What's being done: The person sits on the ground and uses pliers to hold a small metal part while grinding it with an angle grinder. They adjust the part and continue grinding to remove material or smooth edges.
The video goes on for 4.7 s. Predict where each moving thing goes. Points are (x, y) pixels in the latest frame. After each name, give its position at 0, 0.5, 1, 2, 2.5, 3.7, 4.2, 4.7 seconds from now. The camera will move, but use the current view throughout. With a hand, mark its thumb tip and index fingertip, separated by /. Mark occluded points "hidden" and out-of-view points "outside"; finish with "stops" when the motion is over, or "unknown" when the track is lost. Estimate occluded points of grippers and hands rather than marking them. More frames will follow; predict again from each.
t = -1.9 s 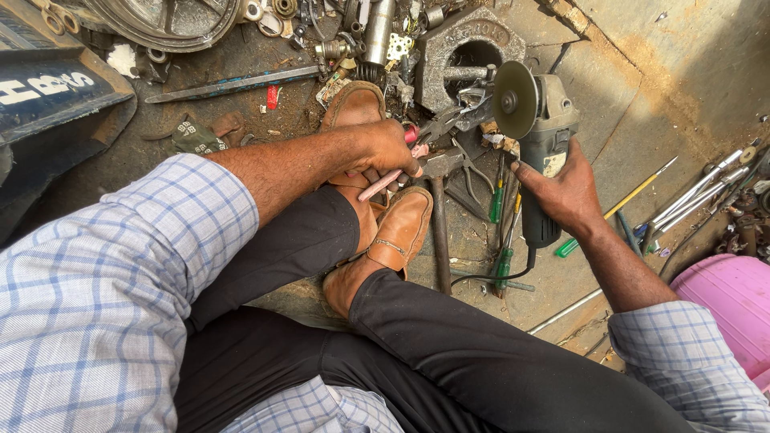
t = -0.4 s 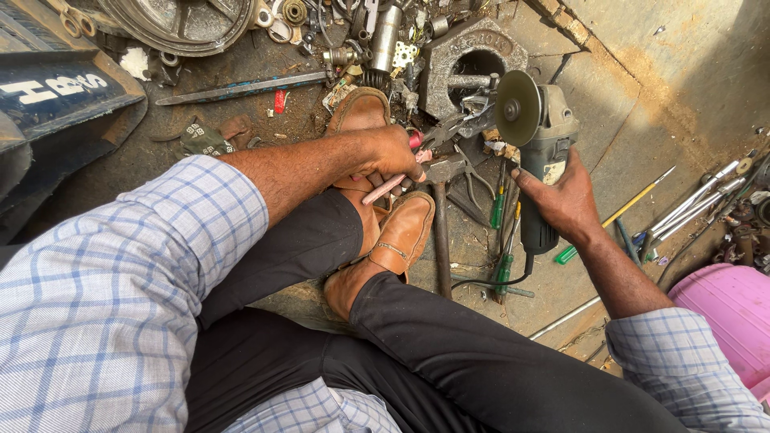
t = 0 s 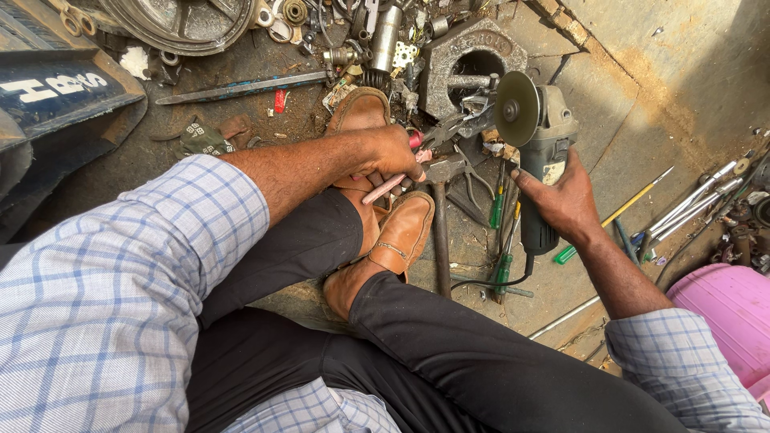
angle grinder: (544, 158) (543, 163) (542, 161) (541, 162) (540, 163) (550, 179) (537, 167) (541, 160)
left hand: (421, 178)/(411, 178) (421, 178)/(411, 177) (419, 178)/(410, 177) (420, 176)/(410, 177) (420, 177)/(410, 177) (416, 174)/(403, 175) (435, 166)/(407, 170) (440, 175)/(415, 168)
right hand: (520, 177)/(556, 148) (517, 180)/(553, 154) (519, 180)/(558, 154) (518, 180)/(556, 154) (517, 180)/(553, 153) (526, 194)/(559, 171) (519, 181)/(561, 155) (523, 177)/(561, 153)

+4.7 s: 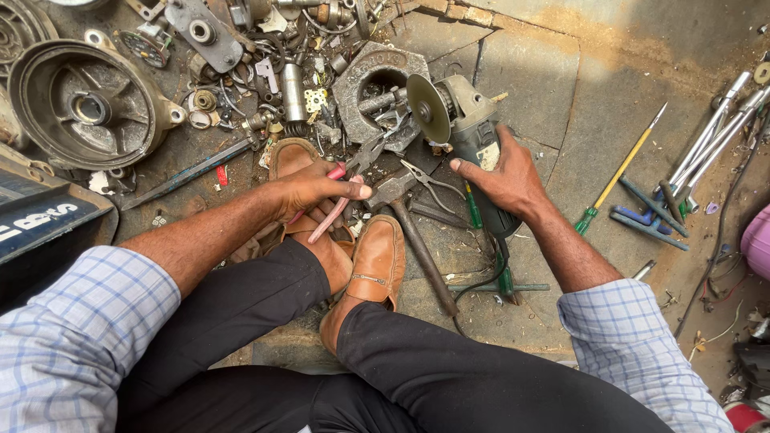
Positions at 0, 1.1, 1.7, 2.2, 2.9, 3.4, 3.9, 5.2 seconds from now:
left hand: (367, 193)/(354, 193) (364, 208)/(352, 209) stops
right hand: (456, 167)/(498, 130) (449, 163)/(487, 127) (449, 166)/(485, 128) (446, 167)/(479, 132) (446, 169)/(480, 131) (443, 165)/(487, 122) (449, 169)/(485, 137) (451, 170)/(490, 135)

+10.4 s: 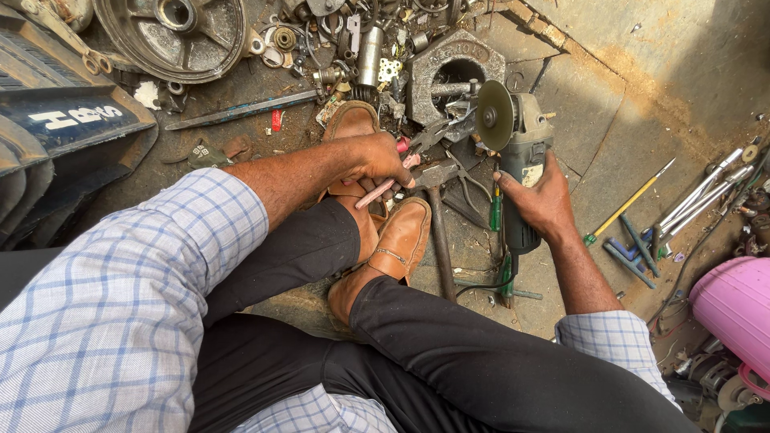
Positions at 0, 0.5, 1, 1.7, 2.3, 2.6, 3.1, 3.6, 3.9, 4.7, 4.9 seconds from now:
angle grinder: (522, 161) (522, 163) (522, 162) (522, 161) (521, 161) (520, 165) (548, 182) (566, 210) (563, 215) (553, 209) (559, 211)
pink-handled pliers: (405, 152) (405, 150) (406, 151) (406, 150) (407, 150) (407, 152) (407, 149) (395, 150) (396, 149) (399, 146) (401, 121)
small metal part: (458, 117) (458, 115) (459, 116) (459, 115) (459, 117) (460, 118) (466, 115) (469, 123) (465, 130) (473, 122) (485, 94)
left hand: (408, 185)/(398, 184) (409, 184)/(399, 183) (409, 186)/(399, 183) (410, 185)/(399, 183) (410, 186)/(397, 185) (409, 185)/(399, 182) (410, 185)/(398, 183) (392, 185)/(380, 169) (393, 180)/(377, 160) (397, 168)/(385, 157) (389, 140)/(378, 130)
right hand: (499, 176)/(543, 153) (498, 177)/(540, 153) (499, 177)/(545, 152) (500, 177)/(542, 155) (498, 178)/(542, 153) (499, 179)/(537, 155) (525, 194)/(551, 176) (552, 218)/(562, 205) (550, 223)/(556, 209) (538, 221)/(551, 205) (544, 221)/(556, 204)

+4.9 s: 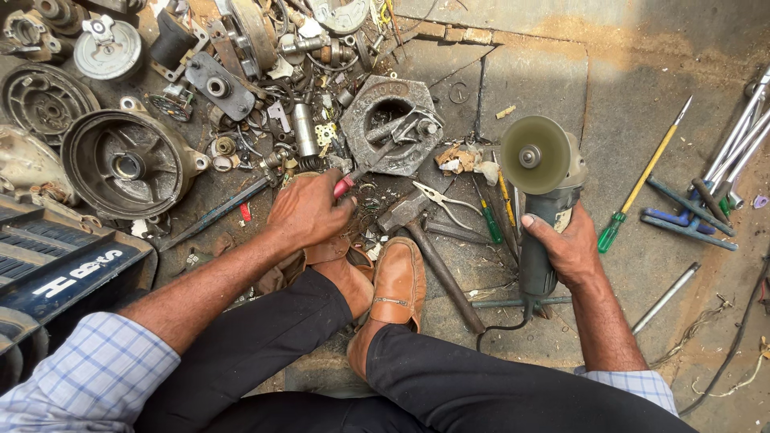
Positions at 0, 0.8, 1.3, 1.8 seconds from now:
angle grinder: (544, 202) (529, 198) (526, 203) (543, 202)
pink-handled pliers: (349, 182) (344, 173) (343, 163) (340, 142)
left hand: (343, 203)/(334, 196) (335, 188)/(325, 168) (346, 173)/(330, 162) (325, 173)/(316, 171)
right hand: (526, 219)/(544, 194) (509, 218)/(531, 194) (504, 222)/(525, 193) (583, 206)/(541, 208)

